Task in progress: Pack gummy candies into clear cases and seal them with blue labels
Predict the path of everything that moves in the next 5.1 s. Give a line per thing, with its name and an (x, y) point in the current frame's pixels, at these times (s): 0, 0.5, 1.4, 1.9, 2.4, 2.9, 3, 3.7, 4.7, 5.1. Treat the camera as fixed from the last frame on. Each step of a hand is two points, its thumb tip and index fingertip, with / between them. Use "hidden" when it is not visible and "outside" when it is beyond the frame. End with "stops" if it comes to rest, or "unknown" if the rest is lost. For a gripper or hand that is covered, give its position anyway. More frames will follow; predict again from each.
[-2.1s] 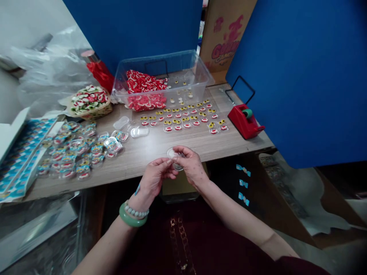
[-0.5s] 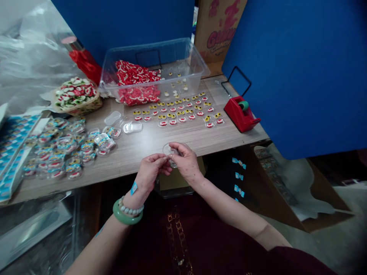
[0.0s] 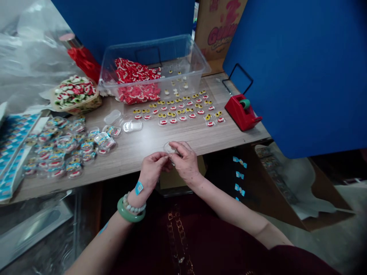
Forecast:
clear case tray with gummy eyes and teeth: (209, 120) (209, 120) (209, 120) (209, 120) (209, 120) (209, 120) (209, 120) (209, 120) (209, 120) (179, 146)
clear plastic case lid: (170, 150) (166, 153) (151, 143) (142, 146) (148, 146) (167, 145) (182, 144) (214, 132) (201, 146) (179, 144)
clear plastic case lid: (170, 150) (166, 153) (151, 143) (143, 146) (148, 146) (131, 143) (127, 143) stops
blue bow-shaped label: (139, 188) (135, 181) (137, 176) (125, 179) (129, 178) (115, 167) (113, 165) (181, 142) (154, 182) (147, 191)
left hand: (171, 158)/(170, 159) (170, 157)/(164, 147) (152, 151)/(146, 138) (144, 154)/(139, 142) (148, 155)/(144, 142) unknown
right hand: (173, 154)/(166, 146) (166, 154)/(163, 147) (155, 150)/(152, 153) (148, 153)/(147, 157) (151, 154)/(150, 155) (172, 147)/(172, 147) (186, 143)/(186, 143) (220, 130)/(218, 127) (204, 151)/(202, 146) (179, 149)/(179, 143)

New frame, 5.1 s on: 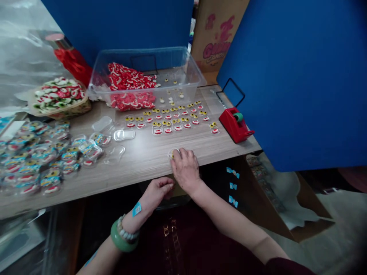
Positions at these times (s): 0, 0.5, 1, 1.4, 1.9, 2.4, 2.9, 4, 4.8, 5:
clear case tray with gummy eyes and teeth: (173, 157) (167, 184) (180, 188) (189, 189) (195, 192) (191, 190) (187, 193) (186, 188) stops
clear plastic case lid: (173, 156) (167, 185) (182, 190) (192, 190) (198, 193) (194, 191) (189, 194) (189, 188) stops
blue bow-shaped label: (233, 173) (233, 173) (233, 173) (233, 173) (232, 172) (188, 193) (186, 189) (184, 186) (188, 189) (187, 188)
blue bow-shaped label: (136, 209) (133, 222) (145, 221) (161, 211) (167, 210) (164, 216) (153, 215) (160, 216) stops
left hand: (176, 185)/(176, 184) (167, 185)/(169, 185) (185, 192)/(181, 190) (198, 194)/(189, 191) (202, 195)/(193, 195) (199, 196)/(193, 193) (193, 196)/(190, 194) (191, 187)/(186, 187) (193, 190)/(191, 192) (194, 190)/(190, 191)
right hand: (173, 161)/(173, 154) (168, 192)/(167, 178) (184, 191)/(186, 191) (219, 177)/(216, 176) (238, 176)/(237, 176) (200, 198)/(201, 201) (194, 193)/(195, 196) (192, 188)/(191, 193) (196, 194)/(195, 189) (195, 193)/(193, 186)

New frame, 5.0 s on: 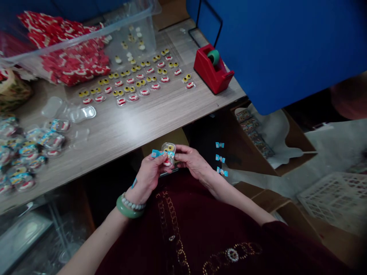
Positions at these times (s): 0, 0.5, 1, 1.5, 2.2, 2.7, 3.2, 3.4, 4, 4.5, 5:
clear case tray with gummy eyes and teeth: (168, 155) (171, 156) (169, 155) (168, 158) (148, 157) hidden hidden hidden hidden hidden hidden
clear case tray with gummy eyes and teeth: (189, 82) (189, 82) (189, 82) (189, 82) (189, 82) (189, 82) (189, 82) (189, 74) (139, 135) (145, 141) (140, 160)
clear plastic case lid: (168, 155) (171, 156) (169, 155) (168, 158) (148, 157) hidden hidden hidden hidden hidden hidden
clear plastic case lid: (80, 139) (80, 139) (80, 139) (80, 139) (80, 139) (83, 134) (173, 94) (186, 81) (135, 135) (141, 141) (137, 161)
blue bow-shaped label: (166, 154) (168, 155) (167, 154) (168, 156) (147, 156) hidden hidden hidden hidden hidden hidden
blue bow-shaped label: (134, 184) (140, 186) hidden hidden (111, 190) (107, 184) (102, 177) (101, 175) hidden hidden (95, 204)
left hand: (170, 153)/(169, 156) (172, 154)/(169, 153) (161, 150)/(162, 151) (168, 156)/(167, 155) (149, 156)/(154, 159) unknown
right hand: (173, 156)/(172, 150) (172, 157)/(172, 158) (169, 154)/(172, 157) (168, 156)/(171, 159) (147, 157)/(151, 156) (85, 162)/(77, 149) (166, 96)/(166, 101) (183, 73)/(185, 77) (135, 134)/(136, 137) (139, 135)/(140, 138) (136, 155)/(136, 152)

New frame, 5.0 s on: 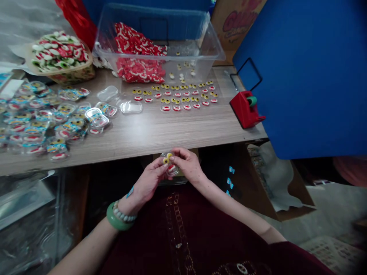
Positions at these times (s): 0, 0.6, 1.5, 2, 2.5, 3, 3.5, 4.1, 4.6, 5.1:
clear case tray with gummy eyes and teeth: (170, 163) (170, 166) hidden hidden (162, 173) (162, 171) (163, 170) (163, 168) stops
clear plastic case lid: (170, 163) (170, 166) hidden hidden (162, 174) (162, 171) (162, 170) (163, 168) stops
blue bow-shaped label: (130, 192) (132, 195) (144, 207) (145, 180) (158, 172) (160, 171) (161, 169) (161, 168) (162, 167) (164, 169)
right hand: (171, 158)/(171, 155) (174, 161)/(176, 160) (148, 194)/(147, 199) (153, 177)/(157, 182) (160, 174)/(163, 176) (164, 171)/(167, 173) (165, 170)/(167, 170) (164, 168)/(167, 170) (167, 167)/(168, 171) (168, 165)/(165, 167)

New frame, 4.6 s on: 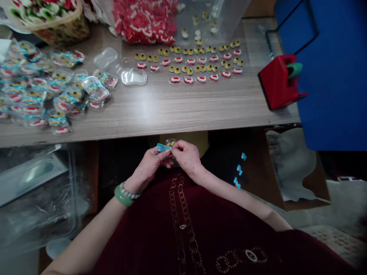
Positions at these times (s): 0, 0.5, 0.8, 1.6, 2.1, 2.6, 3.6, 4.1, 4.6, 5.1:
clear case tray with gummy eyes and teeth: (170, 150) (170, 148) (165, 146) (173, 151) (173, 150) (176, 149) (176, 152) (130, 140) outside hidden
clear plastic case lid: (170, 150) (170, 148) (165, 146) (173, 151) (173, 150) (176, 149) (176, 152) (130, 140) outside hidden
clear plastic case lid: (134, 77) (134, 77) (134, 77) (134, 77) (134, 77) (134, 77) (134, 77) (134, 77) (133, 79) (132, 109)
blue bow-shaped label: (167, 149) (170, 151) (168, 147) (171, 150) (171, 150) (173, 148) (175, 151) (130, 138) hidden hidden
left hand: (174, 151)/(172, 153) (171, 148)/(169, 151) (166, 146)/(166, 149) (176, 149)/(174, 155) (175, 149)/(172, 150) (177, 149)/(175, 147) (173, 147)/(170, 150) (127, 134)/(130, 142) (15, 74)/(18, 78) (122, 107)/(123, 101)
right hand: (173, 150)/(174, 154) (174, 148)/(171, 149) (183, 144)/(184, 138) (177, 156)/(179, 155) (177, 155)/(177, 152) (176, 149)/(174, 150) (175, 150)/(173, 149) (125, 140)/(132, 143) (137, 90)/(135, 89) (143, 106)/(143, 112)

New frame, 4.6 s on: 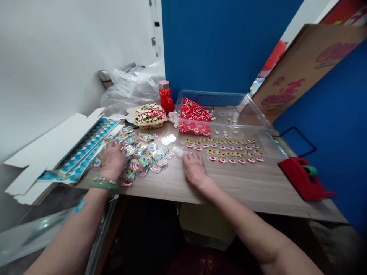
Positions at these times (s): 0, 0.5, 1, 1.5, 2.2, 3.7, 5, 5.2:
clear case tray with gummy eyes and teeth: (212, 155) (212, 155) (212, 163) (211, 183) (196, 183) (218, 233) (235, 247) (235, 244)
clear plastic case lid: (185, 154) (186, 179) (189, 184) (208, 198) (196, 183) (218, 232) (234, 246) (233, 243)
blue bow-shaped label: (296, 259) (296, 259) (296, 259) (296, 259) (296, 259) (296, 259) (231, 244) (235, 239)
left hand: (128, 148)/(128, 149) (185, 180)/(182, 174) (192, 183)/(185, 183) (211, 200)/(203, 200) (197, 206)/(200, 209) (219, 235)/(216, 230) (242, 246)/(235, 245) (241, 247)/(234, 245)
right hand: (188, 163)/(184, 161) (195, 179)/(194, 183) (212, 178)/(208, 176) (211, 198)/(208, 193) (204, 184)/(202, 183) (249, 235)/(246, 231) (233, 242)/(236, 250) (239, 240)/(241, 247)

